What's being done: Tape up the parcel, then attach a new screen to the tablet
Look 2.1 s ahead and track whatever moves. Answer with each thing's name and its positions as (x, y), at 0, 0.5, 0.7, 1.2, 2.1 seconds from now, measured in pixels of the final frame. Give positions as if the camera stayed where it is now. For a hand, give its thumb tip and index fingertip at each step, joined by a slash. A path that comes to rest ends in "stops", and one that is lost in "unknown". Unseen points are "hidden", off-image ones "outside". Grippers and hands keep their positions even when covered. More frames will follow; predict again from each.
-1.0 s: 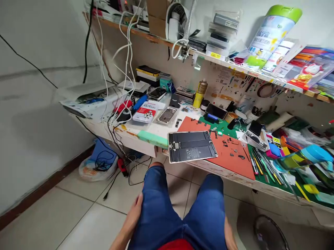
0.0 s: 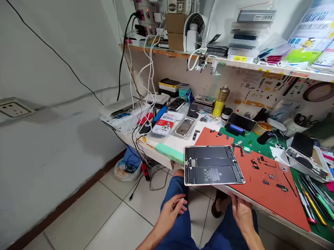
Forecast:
white-framed tablet screen: hidden hidden (210, 200) (210, 200) (197, 203)
white desk drawer: (219, 189) (217, 210) (218, 219) (219, 226) (219, 226)
left hand: (184, 198)/(186, 196) (171, 199)/(168, 188) (176, 210)/(180, 201) (179, 195)/(178, 184) (178, 208)/(171, 195)
right hand: (232, 196)/(232, 190) (229, 234)/(231, 227) outside/(230, 246) outside/(243, 243) (201, 209)/(200, 193)

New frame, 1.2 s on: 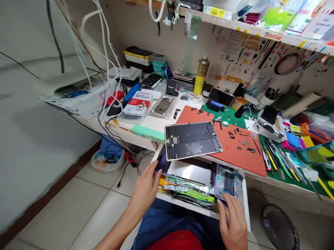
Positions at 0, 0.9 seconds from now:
white-framed tablet screen: (190, 172) (179, 174)
left hand: (161, 171)/(160, 163) (161, 182)/(153, 173)
right hand: (217, 206)/(218, 195) (184, 180)/(183, 167)

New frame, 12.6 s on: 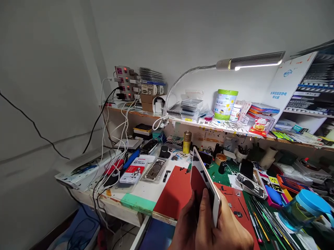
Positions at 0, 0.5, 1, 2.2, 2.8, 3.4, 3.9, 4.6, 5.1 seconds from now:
opened tablet body with black battery: (210, 189) (200, 204) (192, 216) (198, 233) (183, 228) (172, 232) (156, 243) (187, 193) (191, 176)
white-framed tablet screen: (204, 189) (197, 204) (192, 216) (198, 233) (183, 228) (172, 232) (156, 243) (187, 193) (191, 176)
white desk drawer: (155, 236) (155, 236) (155, 236) (155, 236) (155, 236) outside (197, 225) hidden hidden

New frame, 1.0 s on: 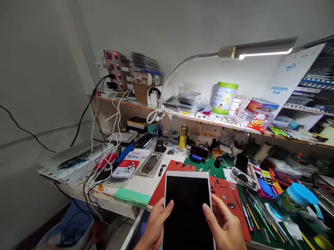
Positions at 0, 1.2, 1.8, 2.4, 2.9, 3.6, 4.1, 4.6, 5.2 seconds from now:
opened tablet body with black battery: (188, 212) (193, 228) (178, 223) (167, 227) (150, 236) (182, 188) (187, 171) (185, 169) (185, 165)
white-framed tablet screen: (188, 212) (193, 228) (178, 223) (167, 227) (150, 236) (182, 188) (187, 171) (185, 170) (185, 168)
white desk drawer: (141, 226) (141, 226) (141, 226) outside (192, 219) hidden hidden hidden hidden
right hand: (205, 207)/(204, 198) (212, 209)/(210, 212) outside outside (204, 243)/(197, 239) (197, 182)/(196, 178) (198, 171)/(198, 168) (199, 173)/(205, 165) (210, 174)/(204, 161)

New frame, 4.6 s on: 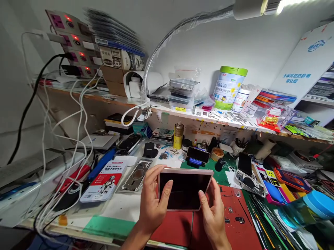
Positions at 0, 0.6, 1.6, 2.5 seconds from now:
opened tablet body with black battery: (184, 189) (185, 190) (184, 192) (189, 195)
white-framed tablet screen: (184, 190) (185, 195) (184, 197) (189, 201)
left hand: (168, 182)/(161, 168) (170, 184)/(168, 176) (170, 188)/(167, 180) (172, 196)/(175, 185)
right hand: (203, 191)/(209, 177) (220, 196)/(213, 183) (217, 192)/(211, 181) (214, 190)/(211, 185)

